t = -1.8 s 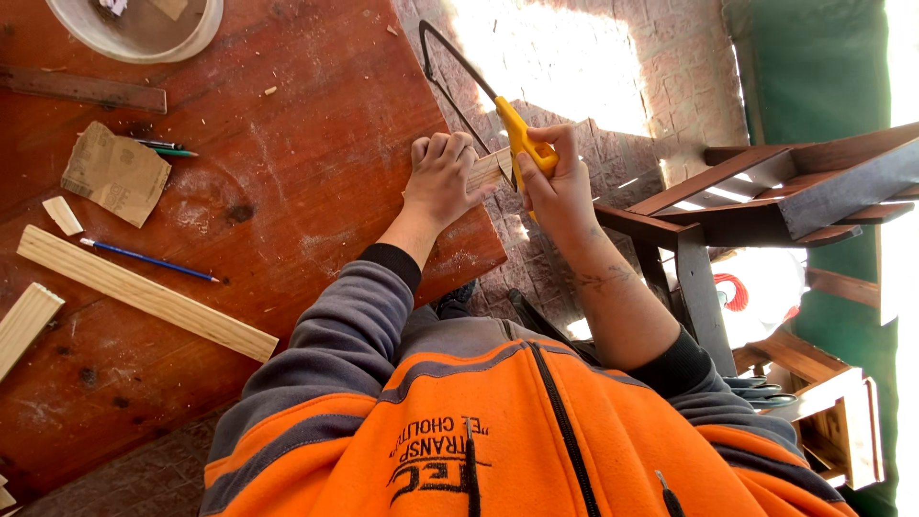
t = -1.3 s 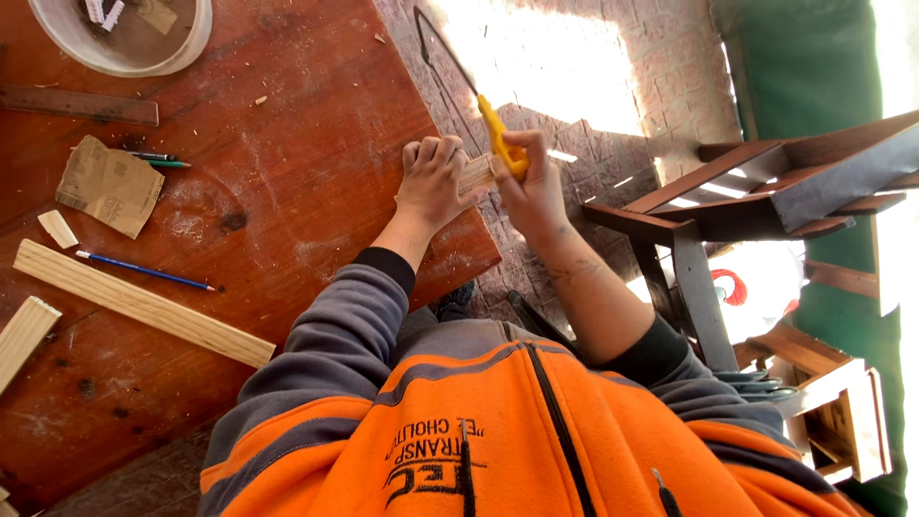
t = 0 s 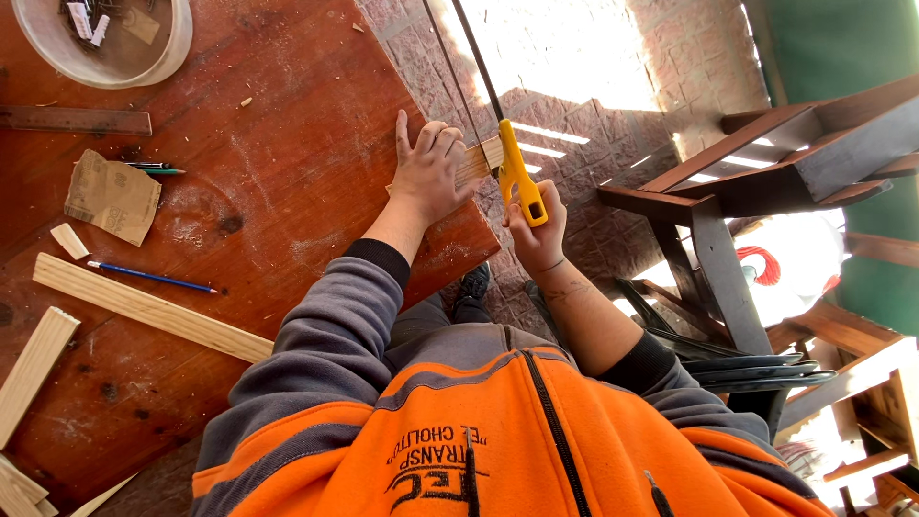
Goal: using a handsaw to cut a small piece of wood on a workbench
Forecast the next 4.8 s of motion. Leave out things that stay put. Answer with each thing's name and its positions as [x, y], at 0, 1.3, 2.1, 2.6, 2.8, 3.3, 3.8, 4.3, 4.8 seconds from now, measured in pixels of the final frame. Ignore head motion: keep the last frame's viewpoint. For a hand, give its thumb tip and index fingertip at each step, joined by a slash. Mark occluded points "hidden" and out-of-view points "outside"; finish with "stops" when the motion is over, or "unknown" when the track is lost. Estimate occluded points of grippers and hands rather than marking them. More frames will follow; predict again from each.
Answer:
hacksaw with yellow handle: [500, 121] [520, 167] [535, 212] [513, 206] [490, 157] [509, 179] [514, 187] [518, 184] [512, 164]
right hand: [512, 209]/[518, 202] [528, 240]/[528, 233] [544, 289]/[551, 291] [532, 283]/[534, 284] [508, 234]/[515, 241] [519, 254]/[528, 260] [527, 263]/[534, 273] [525, 262]/[532, 267] [521, 242]/[527, 244]

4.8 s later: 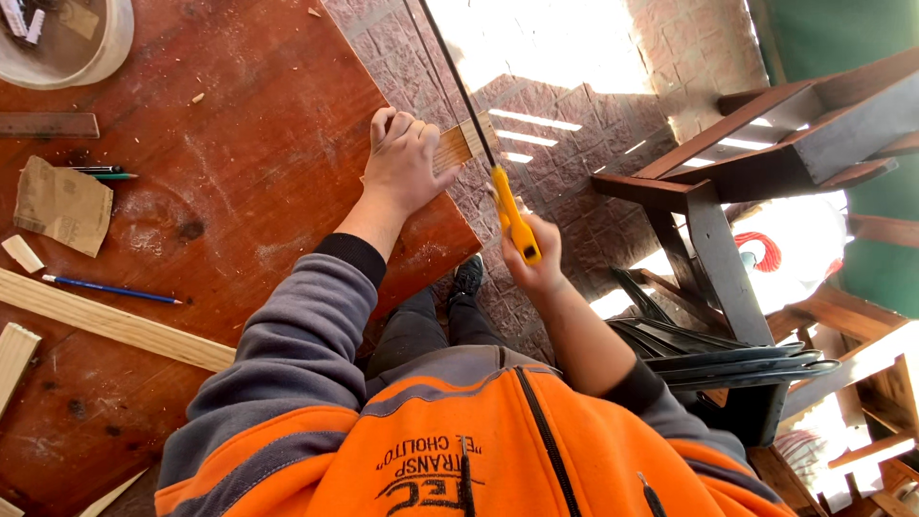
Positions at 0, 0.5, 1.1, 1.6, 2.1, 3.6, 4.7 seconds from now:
hacksaw with yellow handle: [488, 155] [501, 173] [496, 172] [508, 196] [502, 169] [464, 135] [441, 117]
right hand: [501, 239]/[507, 241] [513, 258]/[519, 267] [510, 257]/[522, 264] [518, 278]/[526, 284] [515, 258]/[520, 262] [497, 228]/[503, 227] [474, 191]/[478, 160]

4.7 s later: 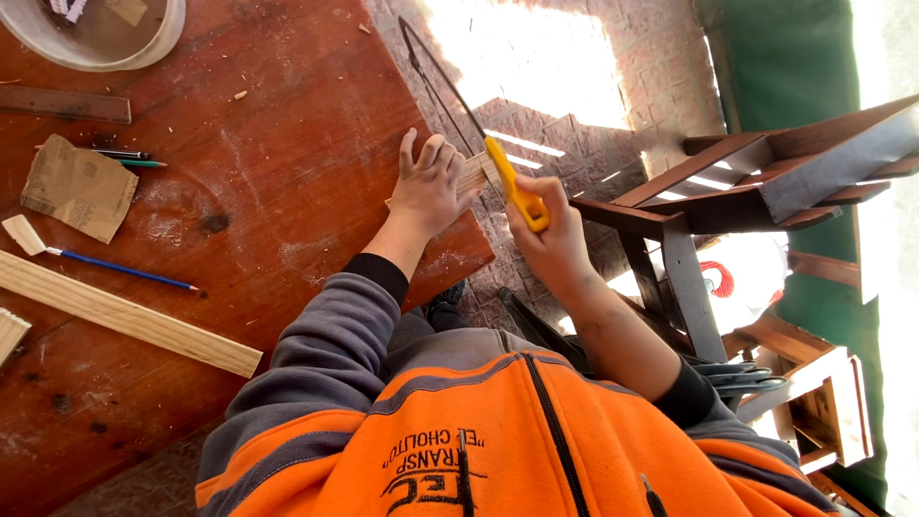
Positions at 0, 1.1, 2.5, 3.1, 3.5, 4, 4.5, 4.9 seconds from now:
hacksaw with yellow handle: [485, 141] [504, 170] [508, 181] [492, 142] [491, 135] [501, 162] [499, 122] [484, 126]
right hand: [508, 209]/[515, 182] [537, 251]/[546, 216] [529, 260]/[551, 241] [507, 212]/[523, 197] [506, 208]/[520, 188] [506, 232]/[523, 209] [513, 177]/[525, 164] [496, 132]/[502, 119]

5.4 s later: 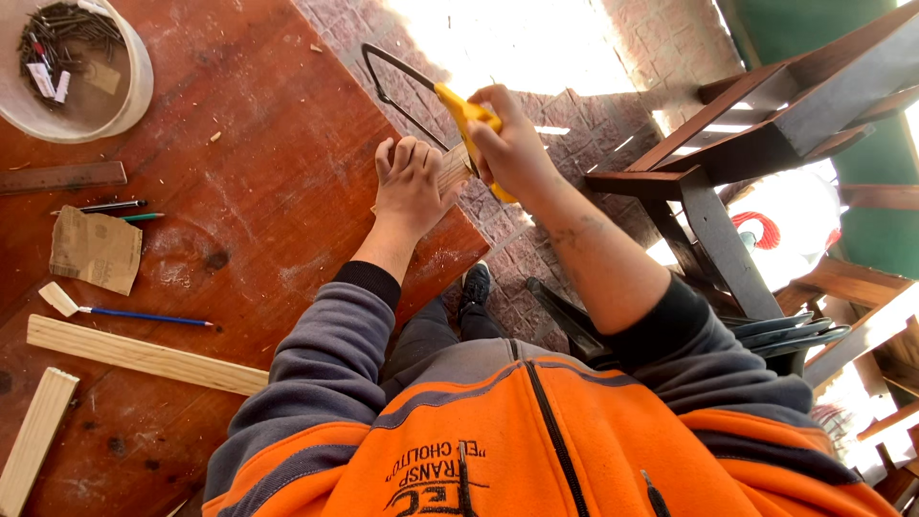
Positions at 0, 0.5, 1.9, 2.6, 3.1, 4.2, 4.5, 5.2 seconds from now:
hacksaw with yellow handle: [442, 112] [452, 123] [473, 85] [498, 119] [518, 139] [523, 140] [548, 142] [550, 132]
short pale wood piece: [439, 174] [438, 174] [432, 181] [426, 182] [404, 192] [415, 184] stops
left hand: [459, 188]/[433, 160] [460, 190]/[431, 163] [461, 191]/[431, 162] [421, 161]/[425, 162] [409, 210]/[398, 180] [437, 192]/[411, 174] stops
right hand: [474, 129]/[467, 118] [495, 190]/[490, 156] [507, 135]/[497, 103] [532, 183]/[526, 145] [548, 207]/[547, 168] [572, 189]/[569, 168] [597, 187]/[593, 166] [600, 183]/[601, 163]

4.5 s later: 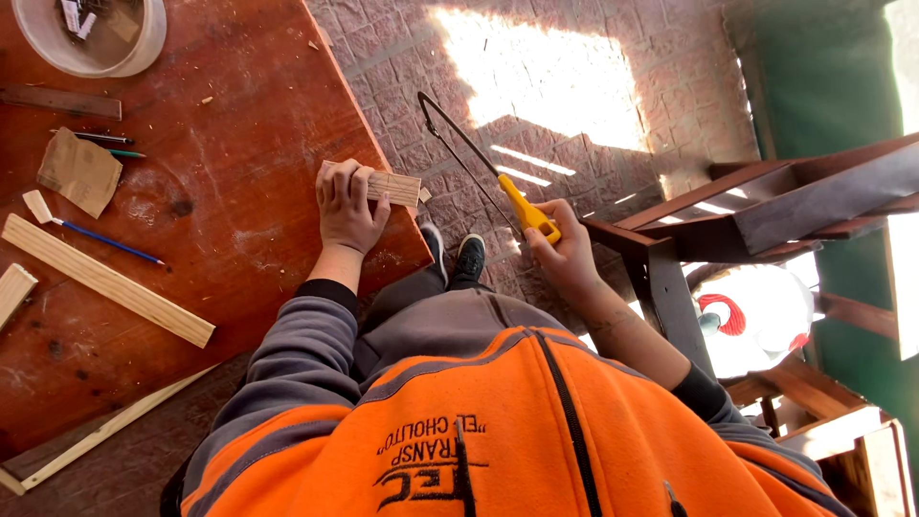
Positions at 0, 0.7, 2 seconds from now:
hacksaw with yellow handle: [495, 175] [501, 167] [420, 222]
left hand: [387, 193]/[369, 170] [392, 196]/[371, 169] [399, 210]/[385, 186]
right hand: [530, 228]/[534, 207] [536, 224]/[543, 207] [428, 297]/[433, 294]

